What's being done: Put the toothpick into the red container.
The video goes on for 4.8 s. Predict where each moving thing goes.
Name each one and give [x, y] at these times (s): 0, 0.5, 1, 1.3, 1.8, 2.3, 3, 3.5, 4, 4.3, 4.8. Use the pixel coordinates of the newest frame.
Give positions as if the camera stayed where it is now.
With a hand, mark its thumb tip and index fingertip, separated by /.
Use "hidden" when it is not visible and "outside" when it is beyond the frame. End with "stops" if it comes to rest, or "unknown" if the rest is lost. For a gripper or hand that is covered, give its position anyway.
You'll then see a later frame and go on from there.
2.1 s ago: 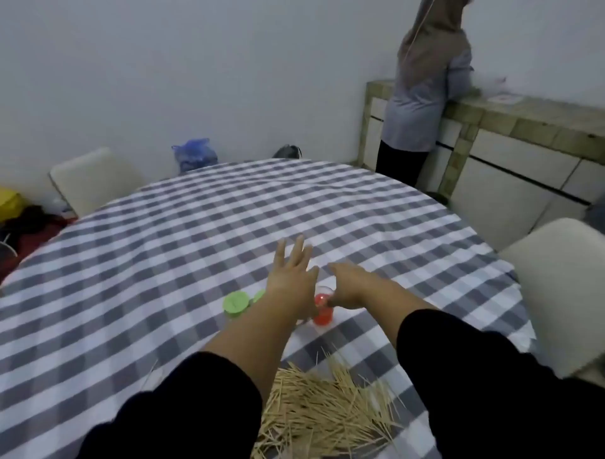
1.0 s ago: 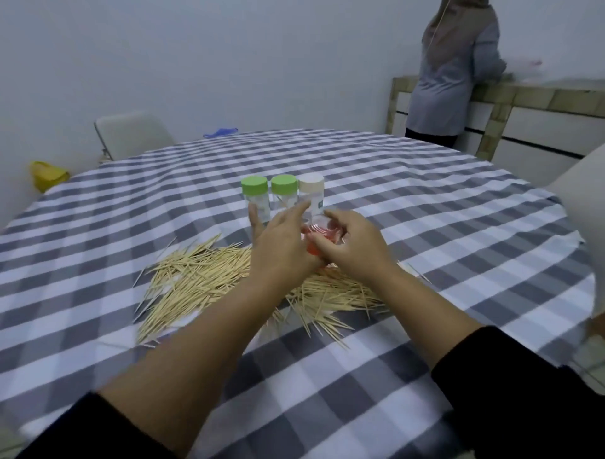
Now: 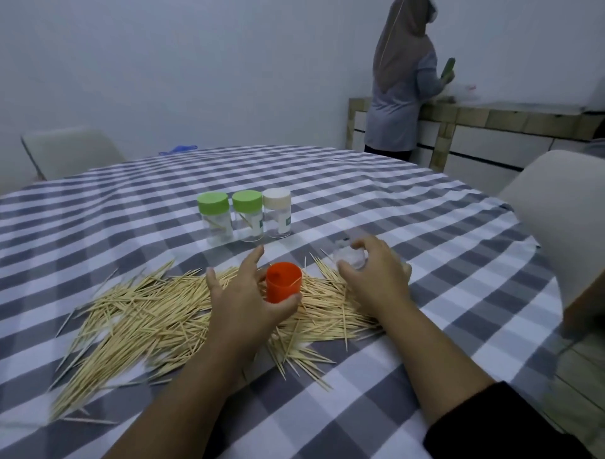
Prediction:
red toothpick container: [284, 282] [273, 273] [267, 269] [265, 269] [256, 267] [271, 276] [270, 278] [270, 275] [265, 273] [263, 272] [256, 267]
bunch of toothpicks: hidden hidden hidden hidden [307, 271] [286, 269] [273, 281] [280, 275] [274, 271] [274, 270] [266, 263]
left hand: [298, 287]/[258, 237] [295, 287]/[264, 254] [289, 283]/[262, 249] [287, 281]/[257, 248] [278, 279]/[246, 248] [288, 288]/[262, 242] [289, 287]/[267, 246] [288, 286]/[262, 249] [283, 281]/[255, 249] [283, 280]/[254, 249] [275, 274]/[245, 247]
right hand: [344, 256]/[351, 241] [323, 261]/[321, 250] [303, 293]/[302, 282] [306, 288]/[305, 281] [323, 264]/[315, 272] [311, 290]/[302, 273] [292, 287]/[286, 266] [310, 268]/[284, 226] [301, 288]/[309, 264] [312, 286]/[312, 278] [324, 267]/[318, 275]

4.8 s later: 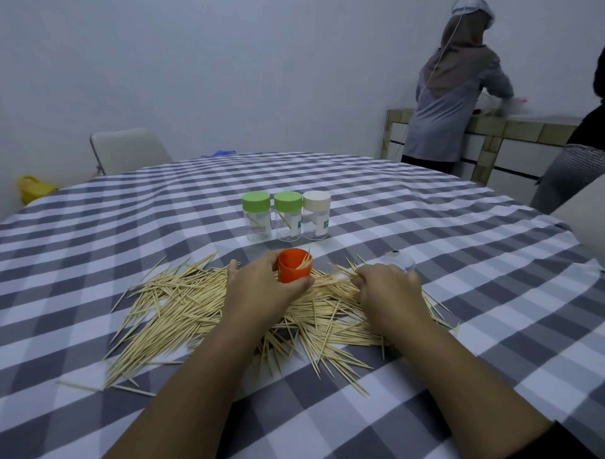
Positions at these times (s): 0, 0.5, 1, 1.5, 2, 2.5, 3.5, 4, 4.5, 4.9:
red toothpick container: [294, 265] [303, 270] [308, 273] [305, 271] [300, 270] [294, 267] [293, 266] [312, 274] [326, 281] [323, 281]
bunch of toothpicks: [350, 272] [345, 256] [319, 271] hidden hidden hidden hidden hidden hidden hidden
bunch of toothpicks: hidden hidden hidden hidden hidden hidden [345, 273] [369, 241] [360, 242] [338, 259]
left hand: [313, 273]/[285, 245] [322, 278]/[296, 242] [327, 281]/[302, 243] [324, 279]/[297, 245] [320, 275]/[293, 250] [313, 271]/[284, 247] [313, 269]/[285, 248] [331, 281]/[305, 252] [347, 290]/[325, 257] [340, 285]/[326, 257]
right hand: [361, 271]/[354, 279] [353, 254]/[344, 265] [339, 274]/[329, 266] [354, 265]/[335, 227] [339, 287]/[336, 265] [355, 294]/[349, 284] [363, 277]/[350, 273] [363, 237]/[351, 238] [358, 234]/[343, 232] [332, 248]/[317, 243]

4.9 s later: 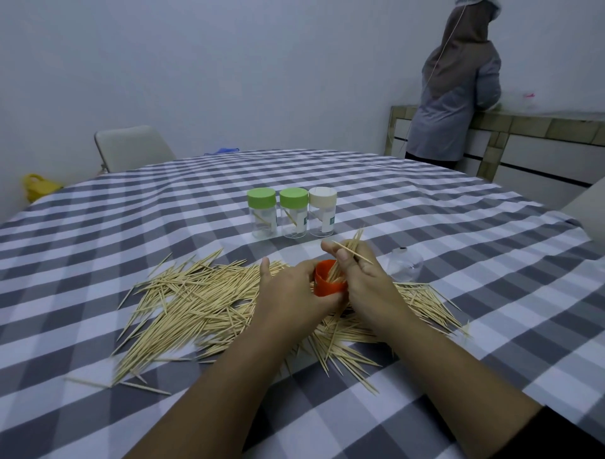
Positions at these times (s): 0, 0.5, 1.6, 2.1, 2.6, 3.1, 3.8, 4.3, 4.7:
red toothpick container: [330, 278] [330, 277] [304, 262] [299, 261] [286, 258] [292, 259] [305, 267] [317, 273] [320, 273]
bunch of toothpicks: [346, 256] [333, 272] hidden hidden hidden hidden hidden hidden hidden
bunch of toothpicks: hidden hidden hidden hidden [327, 281] [339, 258] [329, 263] [325, 268] hidden
left hand: [347, 282]/[333, 254] [349, 282]/[328, 254] [324, 266]/[296, 244] [318, 264]/[292, 246] [304, 255]/[281, 244] [310, 259]/[285, 245] [326, 274]/[301, 235] [339, 279]/[317, 243] [340, 275]/[321, 253]
right hand: [340, 244]/[324, 240] [344, 247]/[329, 237] [339, 303]/[329, 259] [327, 288]/[312, 263] [343, 279]/[333, 275] [360, 261]/[347, 270] [362, 260]/[341, 248] [335, 282]/[333, 260] [346, 252]/[344, 213]

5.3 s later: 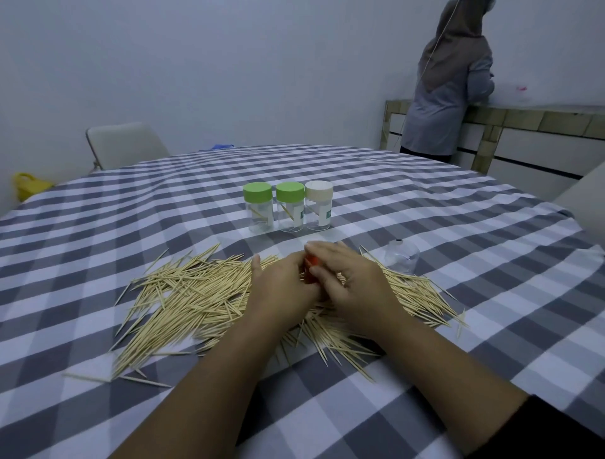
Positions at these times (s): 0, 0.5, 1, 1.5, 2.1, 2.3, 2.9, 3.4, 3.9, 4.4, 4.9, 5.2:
red toothpick container: [311, 269] [299, 257] [301, 258] [300, 257] [295, 256] [303, 260] [305, 260] [313, 265] [313, 267] [311, 264] [318, 273] [319, 271]
bunch of toothpicks: hidden hidden hidden [335, 278] [338, 250] [341, 242] [327, 257] [323, 260] hidden hidden hidden hidden
left hand: [323, 269]/[321, 252] [316, 262]/[296, 240] [317, 262]/[294, 239] [316, 259]/[291, 239] [313, 255]/[289, 242] [322, 265]/[298, 244] [322, 266]/[298, 233] [330, 270]/[313, 235] [332, 270]/[316, 245] [330, 266]/[310, 250] [333, 273]/[321, 241] [328, 275]/[331, 240]
right hand: [313, 264]/[303, 241] [345, 300]/[332, 256] [352, 286]/[345, 250] [351, 280]/[346, 272] [356, 253]/[346, 262] [356, 248]/[343, 255] [356, 256]/[335, 245] [349, 260]/[337, 257] [331, 265]/[305, 229] [355, 237]/[357, 199] [318, 252]/[324, 220] [311, 257]/[324, 213]

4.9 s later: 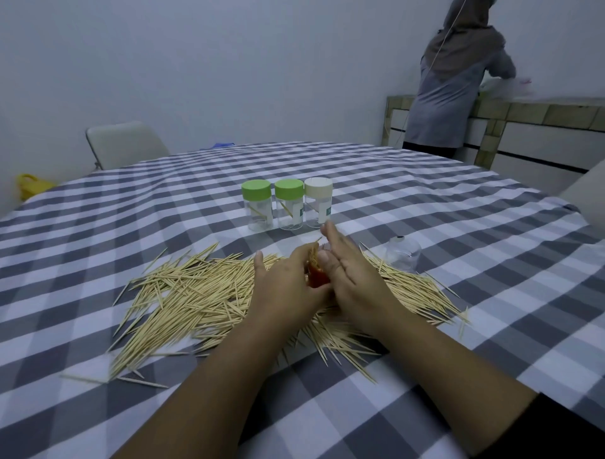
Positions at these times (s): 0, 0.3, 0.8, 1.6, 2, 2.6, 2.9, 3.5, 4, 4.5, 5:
red toothpick container: [318, 271] [319, 269] [308, 264] [291, 257] [283, 259] [285, 259] [282, 258] [279, 250] [307, 271] stops
bunch of toothpicks: hidden hidden hidden hidden hidden hidden hidden [323, 255] [350, 222] [327, 234] [316, 254]
left hand: [333, 271]/[321, 239] [328, 273]/[330, 238] [329, 279]/[334, 255] [304, 265]/[286, 242] [300, 261]/[275, 240] [300, 261]/[278, 240] [298, 260]/[274, 240] [295, 250]/[271, 234] [322, 275]/[303, 245] [326, 275]/[311, 245] [326, 275]/[308, 243]
right hand: [317, 250]/[323, 217] [310, 255]/[323, 210] [308, 261]/[300, 227] [319, 290]/[306, 252] [305, 284]/[291, 271] [307, 279]/[301, 273] [308, 280]/[302, 274] [340, 248]/[328, 255] [346, 221]/[332, 224] [319, 235]/[308, 237] [327, 227]/[307, 227]

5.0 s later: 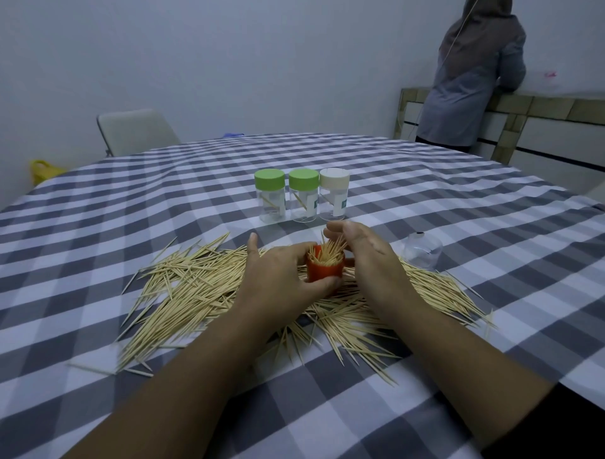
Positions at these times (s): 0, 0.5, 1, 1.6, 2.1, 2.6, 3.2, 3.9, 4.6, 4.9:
red toothpick container: [325, 266] [316, 271] [319, 263] [296, 248] [298, 251] [306, 255] [326, 266] [324, 266] [315, 270] [324, 267]
bunch of toothpicks: hidden hidden hidden hidden [328, 269] [342, 225] [350, 214] [328, 249] hidden hidden
left hand: [343, 271]/[324, 237] [334, 268]/[327, 251] [336, 266]/[321, 241] [311, 248]/[292, 225] [314, 249]/[290, 223] [322, 258]/[304, 229] [342, 270]/[329, 237] [339, 268]/[328, 239] [334, 270]/[326, 254] [343, 270]/[333, 240]
right hand: [346, 220]/[324, 219] [311, 250]/[300, 227] [326, 230]/[317, 205] [319, 267]/[323, 232] [337, 266]/[335, 260] [341, 235]/[332, 244] [344, 216]/[328, 217] [339, 224]/[314, 221] [309, 246]/[300, 244] [323, 225]/[322, 200]

